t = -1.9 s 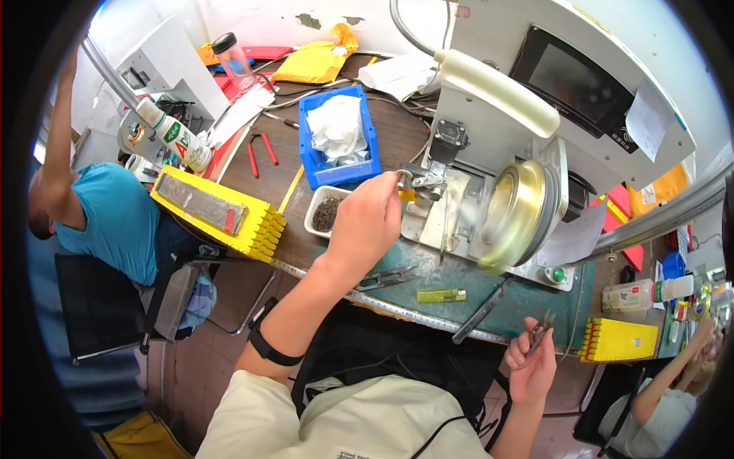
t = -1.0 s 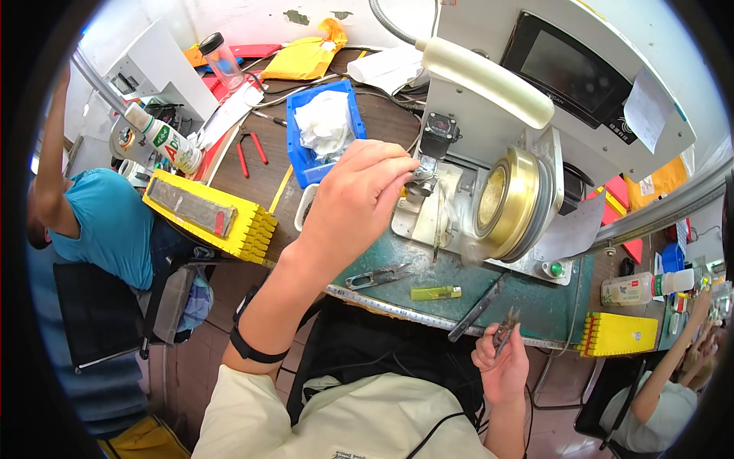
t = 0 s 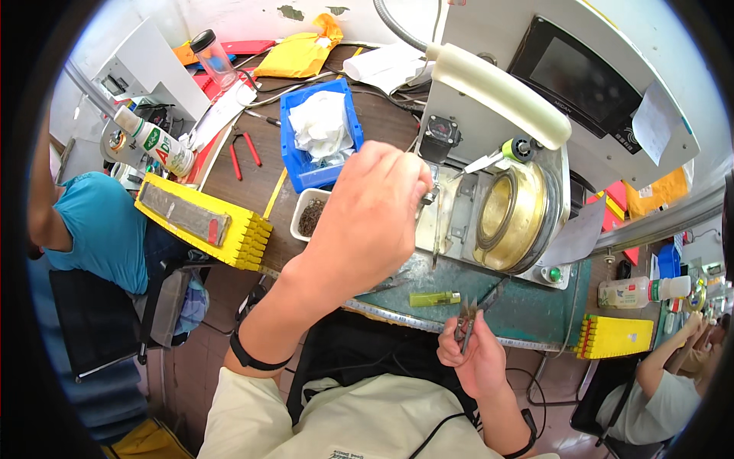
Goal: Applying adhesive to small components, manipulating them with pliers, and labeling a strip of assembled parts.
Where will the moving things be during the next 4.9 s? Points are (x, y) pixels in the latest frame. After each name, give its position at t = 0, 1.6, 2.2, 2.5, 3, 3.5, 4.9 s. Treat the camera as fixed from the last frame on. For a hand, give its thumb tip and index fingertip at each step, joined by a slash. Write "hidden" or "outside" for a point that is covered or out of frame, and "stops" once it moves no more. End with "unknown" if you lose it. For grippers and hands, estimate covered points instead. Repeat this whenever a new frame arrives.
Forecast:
dark metal thread snips: (466, 324) (443, 227) (443, 225) (441, 214) (483, 267) (511, 306) (513, 311)
left hand: (417, 182)/(421, 182) (424, 227)/(430, 215) (425, 226)/(431, 216) (424, 226)/(432, 216) (305, 109)/(297, 87) (328, 124)/(309, 87) (400, 207)/(400, 177)
right hand: (482, 312)/(448, 330) (459, 218)/(424, 244) (458, 216)/(427, 243) (454, 216)/(428, 245) (492, 291)/(478, 287) (512, 312)/(516, 302) (453, 195)/(442, 193)

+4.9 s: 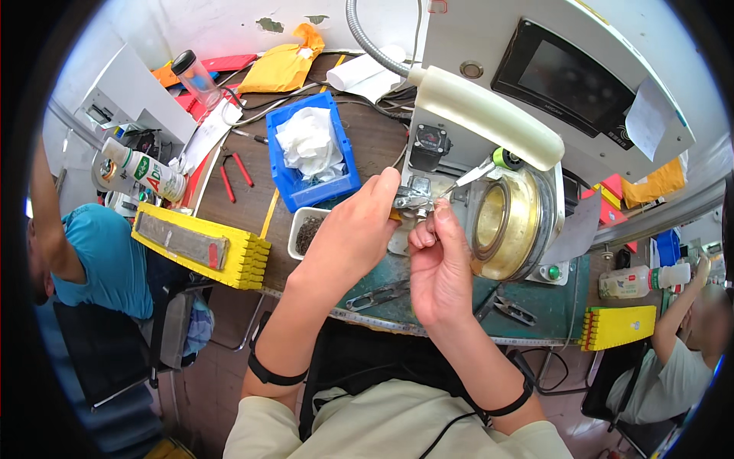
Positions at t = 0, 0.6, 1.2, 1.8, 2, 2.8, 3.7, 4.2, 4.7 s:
yellow-handled clamp lever: (393, 216) (388, 213) (359, 203) stops
small white glue bottle: (674, 274) (674, 274) (674, 274) (674, 274) (674, 274) (674, 274) (674, 274) (673, 271) (654, 271)
tiny metal hook with line: (436, 204) (426, 204) (430, 215) (435, 226) (420, 253) (428, 272) hidden hidden (439, 268)
left hand: (395, 221)/(392, 191) (380, 209)/(386, 196) (509, 147)/(507, 138) (515, 124)/(511, 142) (479, 141)/(485, 142) (424, 276)/(418, 233) (391, 264)/(374, 213) (402, 265)/(383, 212) (429, 272)/(413, 219)
right hand: (447, 207)/(435, 205) (435, 207)/(427, 210) (435, 203)/(427, 205) (439, 235)/(431, 244) (427, 255)/(428, 272) (433, 273)/(423, 265) (577, 328)/(574, 300) (668, 277)/(676, 270) (708, 321)/(711, 303)

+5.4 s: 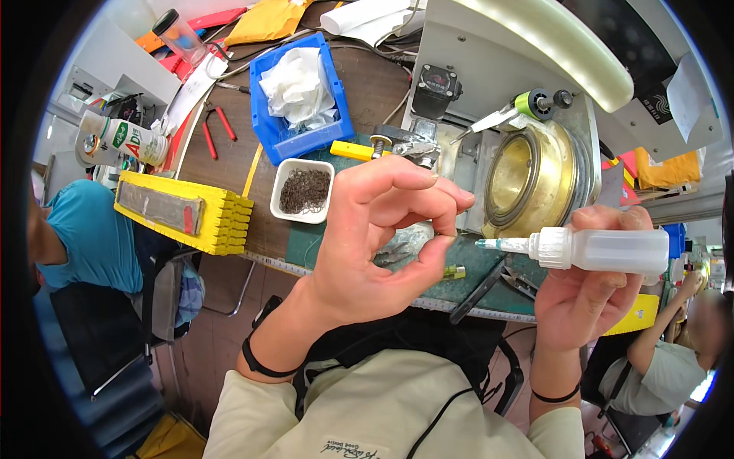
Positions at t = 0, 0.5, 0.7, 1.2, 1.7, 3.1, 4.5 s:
small white glue bottle: (602, 249) (596, 252) (595, 250) (592, 254) (595, 251) (693, 276) (688, 270)
black utility knife: (478, 293) (478, 293) (478, 293) (478, 293) (478, 293) (478, 293) (491, 307)
tiny metal hook with line: (459, 235) (459, 234) (460, 233) (459, 236) (458, 235) hidden (438, 231)
left hand: (438, 243)/(425, 169) (438, 242)/(426, 170) (439, 243)/(432, 170) (436, 243)/(428, 173) (437, 242)/(429, 171) (395, 225)/(370, 152) (416, 234)/(400, 164)
right hand: (619, 286)/(616, 194) (610, 294)/(611, 208) (607, 281)/(619, 202) (602, 283)/(615, 208) (606, 280)/(616, 205) (692, 278)/(696, 272) (477, 331)/(472, 313)

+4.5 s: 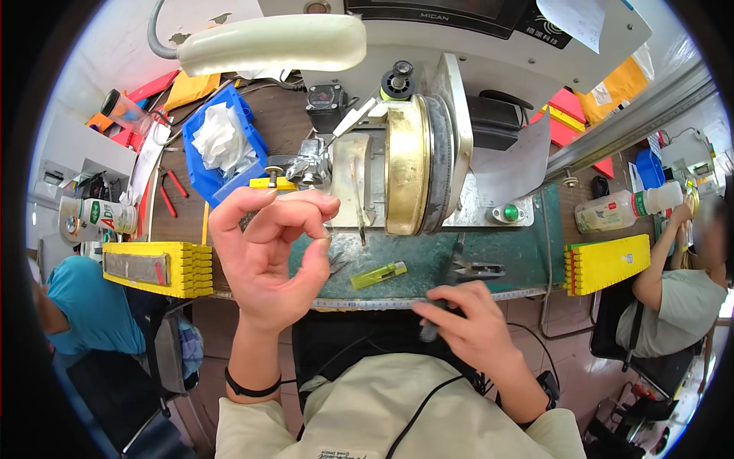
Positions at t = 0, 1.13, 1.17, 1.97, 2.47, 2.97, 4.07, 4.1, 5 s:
black utility knife: (442, 296) (451, 287) (457, 286) (466, 288) (443, 291) (441, 295) (434, 288) stops
tiny metal hook with line: (330, 235) (336, 236) (336, 236) (339, 235) (341, 234) (343, 234) (347, 237) stops
left hand: (321, 243)/(267, 189) (335, 246)/(283, 192) (336, 245)/(283, 191) (336, 247)/(285, 193) (339, 244)/(288, 191) (338, 244)/(291, 190) (344, 245)/(304, 191) (345, 246)/(305, 192) (349, 242)/(313, 198)
right hand: (439, 322)/(421, 306) (455, 348)/(463, 345) (456, 347)/(464, 344) (473, 330)/(516, 334) (435, 345)/(446, 342) (434, 346)/(443, 343) (431, 334)/(435, 330) (431, 334)/(434, 329) (432, 320)/(437, 324)

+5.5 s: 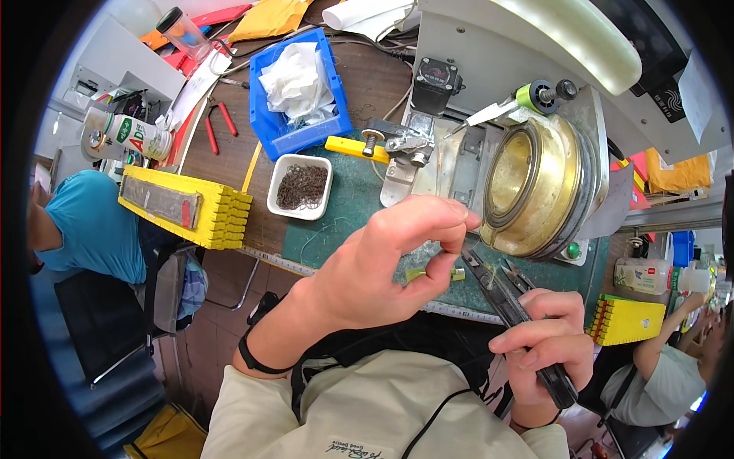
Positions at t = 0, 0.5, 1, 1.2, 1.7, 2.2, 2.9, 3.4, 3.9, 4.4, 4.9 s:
black utility knife: (516, 318) (514, 329) (487, 320) (477, 290) hidden hidden (480, 283) stops
tiny metal hook with line: (462, 251) (447, 226) (496, 182) hidden hidden hidden hidden (575, 290) (557, 310) hidden hidden
left hand: (443, 253)/(464, 205) (416, 233)/(429, 171) (469, 171)/(508, 94) (472, 170)/(510, 81) (466, 151)/(477, 63) (467, 152)/(475, 69) (475, 161)/(495, 69) (547, 320)/(585, 297) (549, 314)/(557, 301) (552, 318)/(557, 310) (558, 342)/(561, 332)
right hand: (499, 346)/(510, 362) (491, 382)/(501, 383) (470, 358)/(471, 332) (471, 340)/(465, 300) (525, 281)/(535, 258) (515, 205)/(537, 172) (540, 212)/(543, 215) (555, 293)/(542, 287) (550, 311)/(537, 313) (545, 340)/(546, 323) (537, 364)/(548, 341)

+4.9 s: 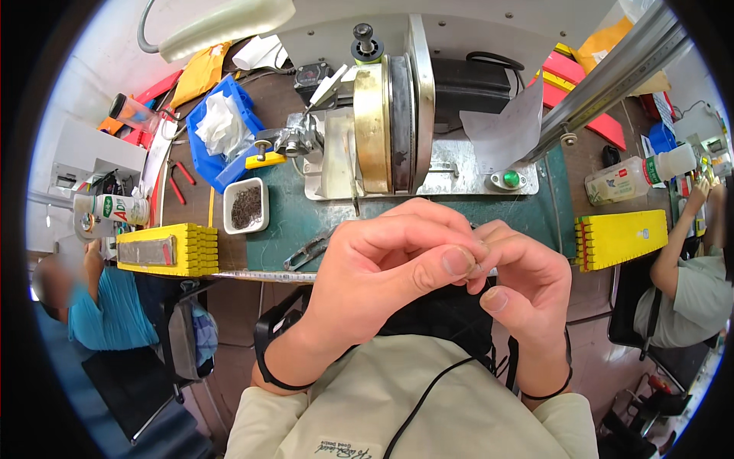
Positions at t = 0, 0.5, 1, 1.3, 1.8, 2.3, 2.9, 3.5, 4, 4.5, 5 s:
yellow-green lighter: hidden hidden hidden hidden hidden hidden hidden (390, 242) (423, 251) (428, 271) (433, 272)
tiny metal hook with line: hidden hidden hidden hidden (463, 272) (470, 286) (468, 293) (469, 266) (462, 261) (442, 265) (443, 265)
left hand: (458, 264)/(474, 255) (453, 267)/(470, 258) (464, 285)/(473, 263) (459, 271)/(462, 258) (437, 247)/(457, 257) (448, 269)/(462, 266) (451, 291)/(462, 269) (377, 254)/(388, 232) (407, 266)/(417, 240) (421, 272)/(416, 267) (427, 273)/(418, 269)
right hand: (472, 301)/(470, 271) (468, 299)/(471, 278) (467, 293)/(474, 278) (471, 274)/(465, 267) (462, 299)/(457, 278) (460, 311)/(464, 291) (459, 303)/(465, 289) (470, 271)/(478, 261) (469, 266)/(475, 255) (452, 268)/(456, 257) (451, 266)/(457, 254)

